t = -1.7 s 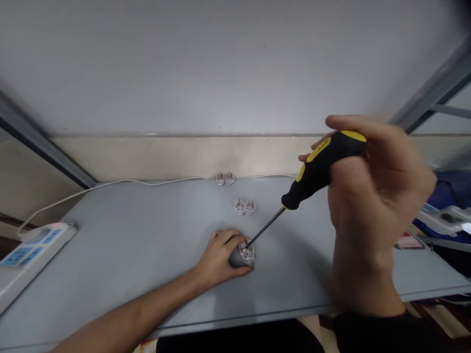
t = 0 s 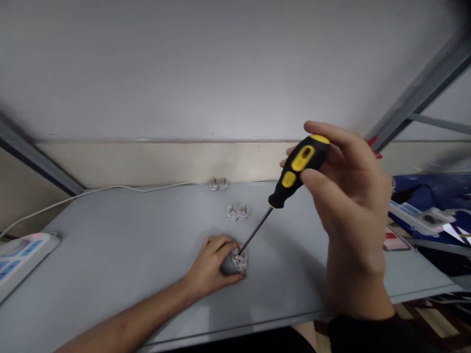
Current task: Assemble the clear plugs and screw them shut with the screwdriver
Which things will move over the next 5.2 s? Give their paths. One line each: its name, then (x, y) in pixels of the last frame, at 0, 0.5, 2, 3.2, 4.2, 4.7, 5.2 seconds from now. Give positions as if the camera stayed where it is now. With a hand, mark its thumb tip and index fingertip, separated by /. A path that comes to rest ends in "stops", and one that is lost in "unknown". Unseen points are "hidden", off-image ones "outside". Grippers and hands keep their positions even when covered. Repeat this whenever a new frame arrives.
black and yellow screwdriver: (280, 194) (283, 197) (293, 187) (285, 247) (269, 249) stops
white plug cover: (239, 263) (239, 263) (238, 264) (240, 261) (240, 261) (231, 267) (222, 254)
left hand: (239, 277)/(241, 247) (240, 277)/(241, 247) (226, 235)/(228, 231) (238, 275)/(237, 246) (240, 277)/(245, 250) (233, 281)/(238, 254) (218, 272)/(224, 243)
right hand: (302, 172)/(310, 129) (300, 168)/(303, 128) (330, 159)/(357, 105) (288, 271)/(291, 263) (242, 262)/(242, 253) (233, 263)/(233, 258) (240, 253)/(239, 245)

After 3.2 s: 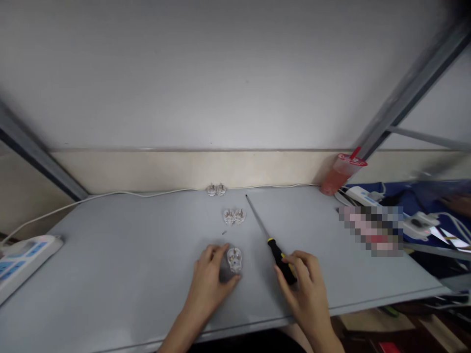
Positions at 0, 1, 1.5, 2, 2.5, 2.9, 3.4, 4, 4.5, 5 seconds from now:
black and yellow screwdriver: (272, 242) (256, 243) stops
clear plug housing: (235, 258) (238, 257) (232, 263) (234, 257) (232, 272) (234, 272) (228, 270) (235, 282) (234, 279) (237, 275)
white plug cover: (235, 262) (234, 261) (226, 267) (218, 255) stops
brass plug pin: hidden hidden hidden hidden hidden hidden hidden hidden (232, 268) (240, 244)
left hand: (232, 276)/(231, 248) (234, 276)/(239, 250) (227, 281)/(232, 255) (213, 273)/(219, 245) (231, 289)/(231, 258) (233, 287)/(233, 258) (229, 283)/(229, 257) (235, 299)/(233, 266) (238, 298)/(234, 266) (236, 291)/(237, 262)
right hand: (279, 270)/(281, 262) (236, 261)/(236, 253) (227, 262)/(228, 259) (233, 251)/(234, 247) (236, 263)/(229, 256) (236, 265)/(231, 255) (244, 260)/(240, 242) (234, 271)/(227, 279) (237, 264)/(229, 275) (239, 246)/(240, 245)

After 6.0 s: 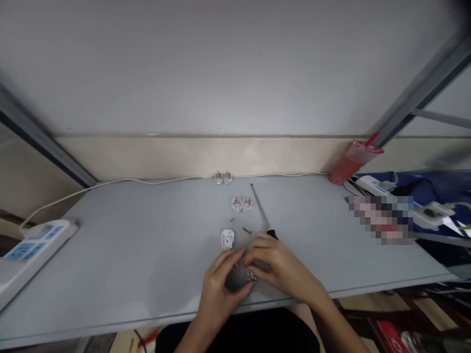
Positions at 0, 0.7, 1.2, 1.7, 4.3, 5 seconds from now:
clear plug housing: (249, 271) (244, 263) (245, 263) (244, 263) (247, 263) (247, 267)
brass plug pin: (246, 266) (246, 239) stops
brass plug pin: hidden hidden (263, 247) (250, 244) stops
left hand: (248, 277)/(248, 253) (243, 271)/(239, 250) (243, 270)/(241, 253) (243, 272)/(239, 251) (179, 282)/(164, 264) (248, 280)/(240, 252)
right hand: (250, 265)/(249, 268) (255, 243)/(248, 237) (268, 252)/(264, 253) (259, 246)/(250, 246) (324, 256)/(334, 267) (251, 245)/(249, 246)

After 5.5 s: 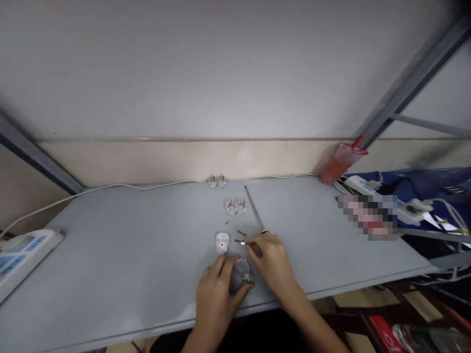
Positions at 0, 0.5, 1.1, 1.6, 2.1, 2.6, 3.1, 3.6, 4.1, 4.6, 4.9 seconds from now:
clear plug housing: (244, 270) (242, 265) (243, 266) (242, 266) (242, 262) (242, 263) (243, 263) (241, 266) (238, 259) stops
brass plug pin: (241, 232) (241, 232) (241, 232) (241, 232) (241, 232) (241, 232) (241, 232) (241, 232) (241, 233) (243, 235) (241, 251)
brass plug pin: (238, 241) (238, 241) (238, 241) (238, 241) (240, 241) (239, 242) (242, 252) (237, 258) hidden hidden hidden
brass plug pin: (244, 243) (244, 256) (241, 254) (239, 256) hidden hidden hidden hidden hidden hidden hidden
left hand: (241, 283)/(238, 260) (238, 279)/(240, 251) (242, 277)/(243, 249) (243, 277)/(240, 247) (242, 276)/(238, 247) (243, 277)/(238, 247) (244, 276)/(239, 247) (244, 276)/(239, 248) (243, 273)/(234, 246) stops
right hand: (251, 246)/(247, 248) (251, 258)/(245, 255) (249, 256)/(241, 256) (245, 255)/(240, 259) (247, 241)/(241, 241) (244, 241)/(241, 243) (251, 254)/(243, 254) (243, 262)/(237, 268) (253, 244)/(240, 236) (247, 236)/(244, 237) (251, 255)/(241, 257)

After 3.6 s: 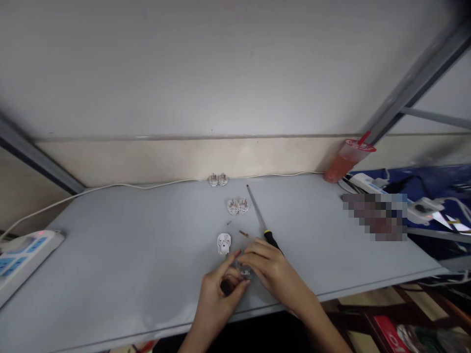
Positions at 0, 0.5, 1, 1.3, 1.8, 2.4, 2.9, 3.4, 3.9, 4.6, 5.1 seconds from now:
clear plug housing: (244, 269) (240, 261) (240, 262) (240, 262) (239, 261) (236, 261) (237, 260) (239, 261) (237, 264) (237, 263) (235, 261)
brass plug pin: (244, 233) (243, 234) (244, 235) (243, 253) (243, 256) hidden hidden hidden hidden hidden hidden
left hand: (247, 279)/(241, 250) (245, 276)/(236, 247) (244, 277)/(236, 248) (244, 277)/(235, 247) (243, 276)/(235, 248) (240, 275)/(232, 248) (242, 276)/(233, 247) (243, 276)/(234, 248) (242, 277)/(235, 249) (243, 276)/(234, 248) (240, 274)/(232, 247)
right hand: (246, 265)/(240, 271) (256, 246)/(242, 237) (249, 237)/(246, 238) (253, 258)/(244, 260) (249, 269)/(245, 268) (306, 231)/(293, 220) (366, 205)/(371, 200) (257, 262)/(251, 261) (242, 265)/(245, 266) (243, 265)/(243, 264) (247, 261)/(243, 262)

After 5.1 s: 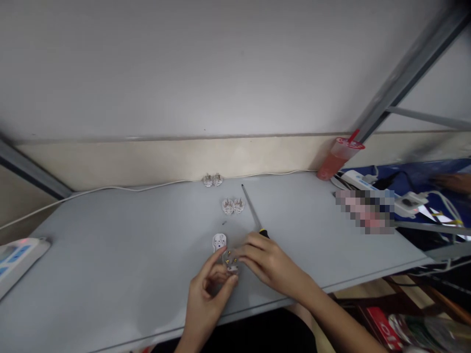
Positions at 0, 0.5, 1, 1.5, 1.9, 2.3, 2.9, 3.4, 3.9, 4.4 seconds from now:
clear plug housing: (230, 261) (228, 261) (232, 262) (238, 241) (238, 245) (240, 252) (236, 258) (236, 260) (238, 263) (236, 268)
white plug cover: (219, 242) (219, 242) (219, 242) (219, 242) (221, 249) (222, 257) (229, 259) (229, 263) (231, 265) (230, 270)
left hand: (235, 274)/(227, 247) (232, 273)/(223, 249) (236, 274)/(226, 247) (211, 254)/(212, 238) (216, 259)/(219, 244) (225, 266)/(220, 246) (234, 271)/(230, 249) (233, 275)/(228, 250) (234, 276)/(229, 255) (234, 282)/(229, 261)
right hand: (241, 261)/(238, 262) (238, 262)/(231, 268) (240, 260)/(225, 255) (244, 246)/(239, 233) (244, 249)/(237, 237) (242, 254)/(235, 242) (235, 268)/(230, 248) (234, 274)/(230, 247) (236, 280)/(231, 252) (233, 285)/(230, 255)

